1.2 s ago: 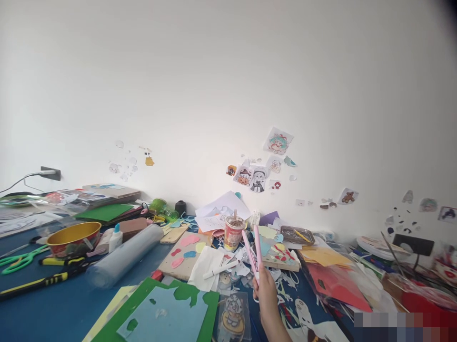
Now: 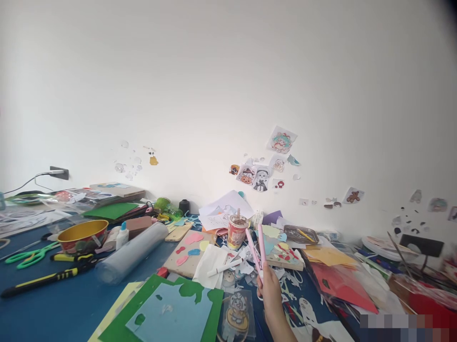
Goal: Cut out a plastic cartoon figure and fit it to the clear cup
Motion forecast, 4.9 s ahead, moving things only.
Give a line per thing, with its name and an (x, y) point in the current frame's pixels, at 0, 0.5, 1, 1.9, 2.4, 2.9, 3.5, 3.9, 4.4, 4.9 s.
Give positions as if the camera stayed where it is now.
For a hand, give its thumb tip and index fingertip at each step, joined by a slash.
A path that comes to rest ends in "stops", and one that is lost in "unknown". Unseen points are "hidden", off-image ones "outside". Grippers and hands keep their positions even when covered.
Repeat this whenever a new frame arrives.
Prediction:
pink mini flat iron: (259, 255) (259, 255) (259, 255) (256, 254) (256, 255) (263, 250) (263, 242) (266, 246) (268, 245) (252, 245)
clear plastic sheet with cartoon figure: (237, 315) (237, 315) (237, 315) (237, 315) (237, 315) (237, 315) (238, 311) (245, 283) (246, 277) (229, 252)
left hand: (307, 332)/(303, 314) (303, 314)/(303, 306) (296, 305)/(294, 302) (302, 305)/(306, 298) (310, 312)/(314, 303) (300, 312)/(298, 307) (238, 313)/(234, 291) (246, 273)/(238, 267) (253, 266)/(252, 267) (236, 246)/(233, 245)

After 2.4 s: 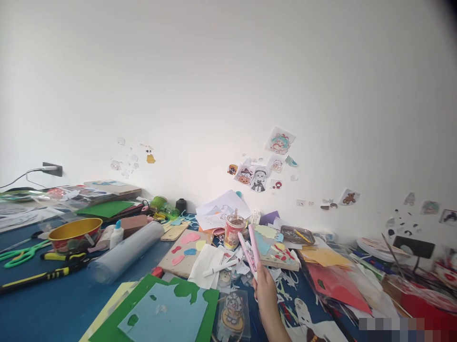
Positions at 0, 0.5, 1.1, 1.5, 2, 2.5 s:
pink mini flat iron: (252, 256) (260, 250) (260, 243) (263, 246) (265, 245) (248, 245)
clear plastic sheet with cartoon figure: (233, 314) (233, 314) (233, 312) (241, 283) (242, 278) (226, 252)
left hand: (305, 312)/(310, 304) (296, 313)/(294, 307) (233, 313)/(230, 291) (242, 273)/(234, 267) (249, 266)/(248, 267) (233, 246)/(229, 245)
right hand: (258, 260)/(253, 271) (263, 256)/(257, 270) (260, 257)/(257, 258) (252, 258)/(256, 255) (254, 259)/(258, 251) (252, 259)/(248, 260)

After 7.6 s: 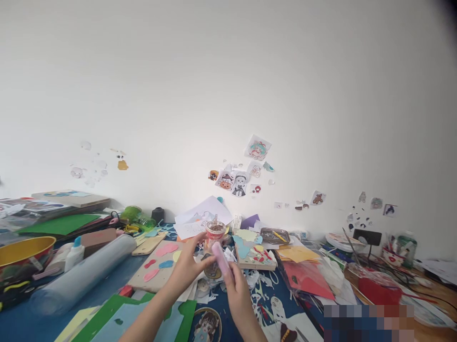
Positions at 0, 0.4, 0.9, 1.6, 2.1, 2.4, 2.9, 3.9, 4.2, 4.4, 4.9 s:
pink mini flat iron: (219, 269) (213, 272) (213, 276) (213, 277) (211, 279) (208, 286) (201, 277) (200, 278) (205, 276) (206, 278) (206, 280)
clear plastic sheet with cartoon figure: (212, 265) (203, 281) hidden hidden hidden hidden hidden hidden hidden hidden hidden
left hand: (215, 255)/(211, 238) (212, 271)/(212, 256) (214, 267)/(213, 268) (228, 281)/(216, 281) (217, 270)/(207, 276) (214, 262)/(204, 270) (220, 269)/(213, 279) (223, 270)/(213, 279) (224, 271)/(214, 279) (221, 269)/(214, 277) (217, 268)/(210, 279)

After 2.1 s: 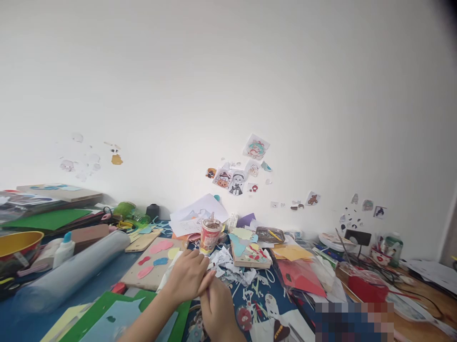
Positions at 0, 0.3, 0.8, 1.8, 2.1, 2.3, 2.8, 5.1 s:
pink mini flat iron: (208, 276) (204, 283) (198, 274) (196, 275) (201, 273) (202, 275) (203, 277) (229, 256)
right hand: (204, 286)/(197, 289) (199, 289)/(203, 286) (206, 289)/(203, 288) (207, 288)/(205, 287) (212, 281)/(211, 285) (211, 280)/(211, 283) (203, 285)/(208, 286) (232, 262)/(219, 271)

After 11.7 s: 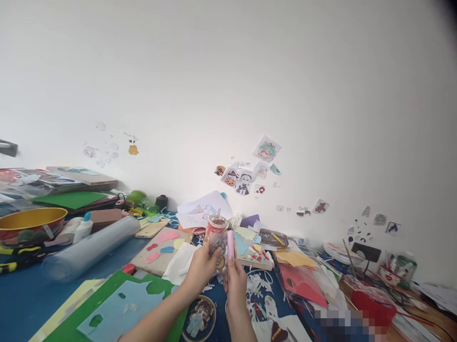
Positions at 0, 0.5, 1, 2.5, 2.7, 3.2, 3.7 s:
right hand: (230, 255)/(224, 269) (232, 254)/(225, 268) (239, 254)/(227, 263) (233, 254)/(227, 268) (235, 254)/(227, 267) (235, 253)/(228, 270) (242, 252)/(233, 263)

